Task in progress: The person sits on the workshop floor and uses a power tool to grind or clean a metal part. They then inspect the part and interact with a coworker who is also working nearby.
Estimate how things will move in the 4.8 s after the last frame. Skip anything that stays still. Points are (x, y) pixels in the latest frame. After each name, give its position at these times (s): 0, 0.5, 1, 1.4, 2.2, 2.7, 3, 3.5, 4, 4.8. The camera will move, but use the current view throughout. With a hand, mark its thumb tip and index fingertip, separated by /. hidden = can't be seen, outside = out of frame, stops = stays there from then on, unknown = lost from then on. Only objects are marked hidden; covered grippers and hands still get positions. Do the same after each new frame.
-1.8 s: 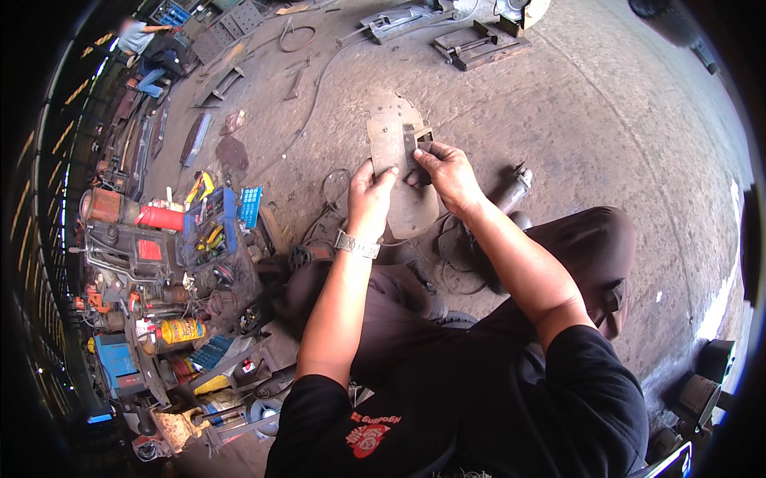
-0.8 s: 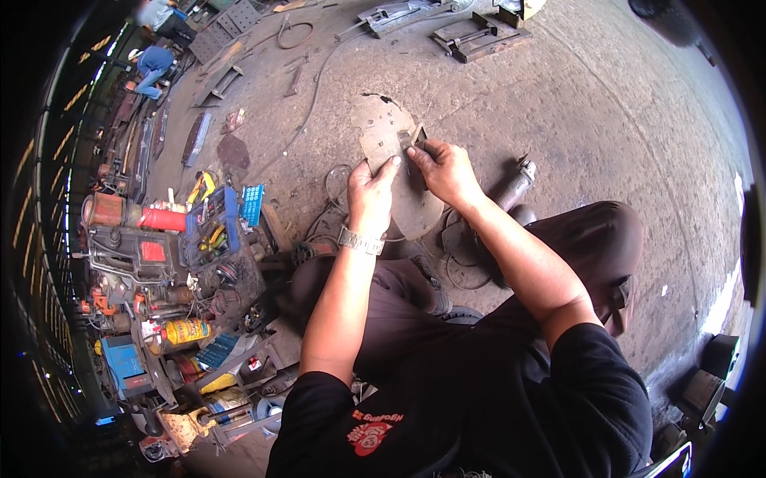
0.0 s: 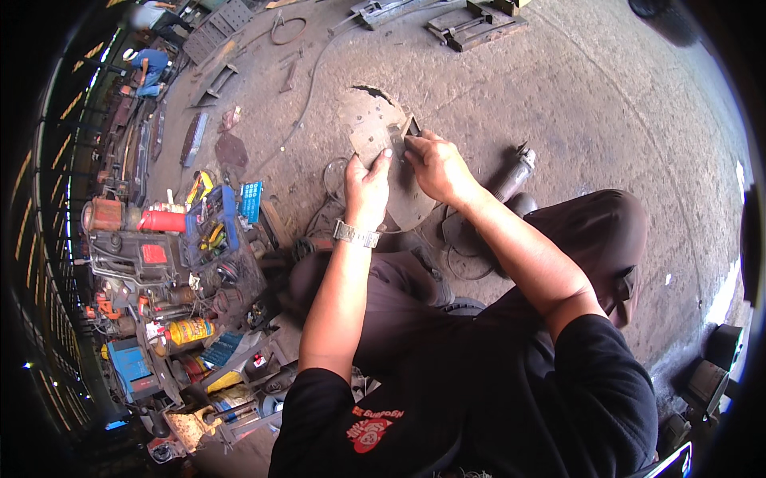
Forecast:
worn gray welding face shield: (393, 159) (394, 169) (401, 171) (400, 165) (400, 166) (399, 164) (401, 169) (398, 165) (400, 168) (403, 172)
right hand: (411, 154)/(409, 144) (408, 157)/(405, 144) (409, 158)/(407, 146) (409, 156)/(405, 148) (409, 159)/(408, 148) (408, 159)/(407, 147) (420, 143)/(420, 139) (432, 151)/(437, 141) (425, 155)/(440, 140) (426, 155)/(433, 148)

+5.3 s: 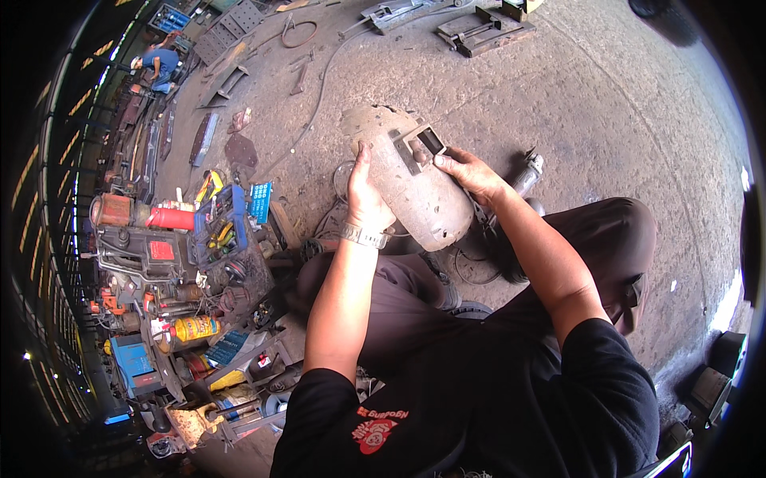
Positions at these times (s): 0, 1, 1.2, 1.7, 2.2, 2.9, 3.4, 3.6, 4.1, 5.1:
worn gray welding face shield: (409, 177) (385, 162) (379, 161) (394, 153) (409, 139) (425, 152) (384, 160) (372, 166) (311, 164) (421, 109)
left hand: (359, 143)/(400, 134) (324, 148)/(352, 129) (307, 157)/(339, 131) (302, 172)/(328, 131) (321, 157)/(358, 131) (353, 141)/(381, 112) (350, 130)/(372, 118) (334, 136)/(353, 123) (257, 161)/(260, 141) (445, 72)/(440, 81)
right hand: (435, 159)/(442, 154) (445, 150)/(445, 147) (446, 155)/(452, 138) (478, 155)/(489, 133) (475, 131)/(475, 124) (482, 131)/(485, 131) (484, 178)/(491, 169) (492, 196)/(499, 195) (468, 225)/(474, 221) (508, 150)/(510, 101)

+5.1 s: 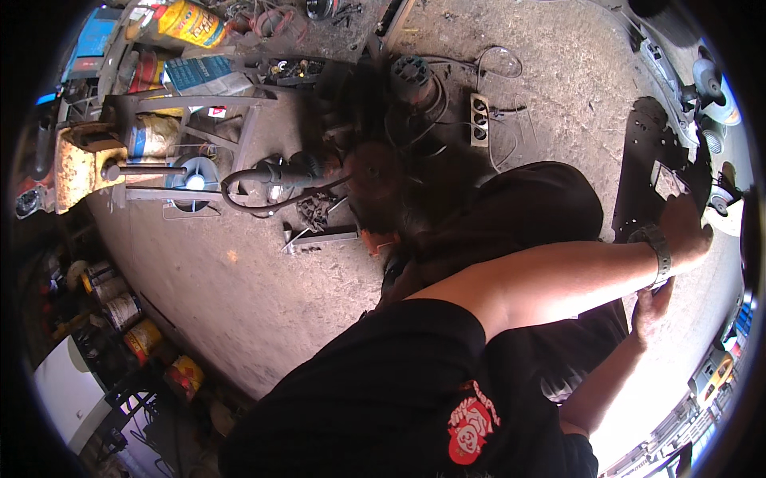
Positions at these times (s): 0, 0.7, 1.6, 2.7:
worn gray welding face shield: (656, 179) (636, 249) (624, 237) (582, 200)
small orange tool: (378, 241) hidden (385, 233) (432, 210)
left hand: (702, 231)/(690, 214) (533, 138)/(536, 141) (385, 233)/(381, 242) (402, 191)/(385, 194)
right hand: (644, 280)/(668, 257) (637, 286)/(633, 282) (597, 269)/(592, 261) (575, 227)/(578, 218)

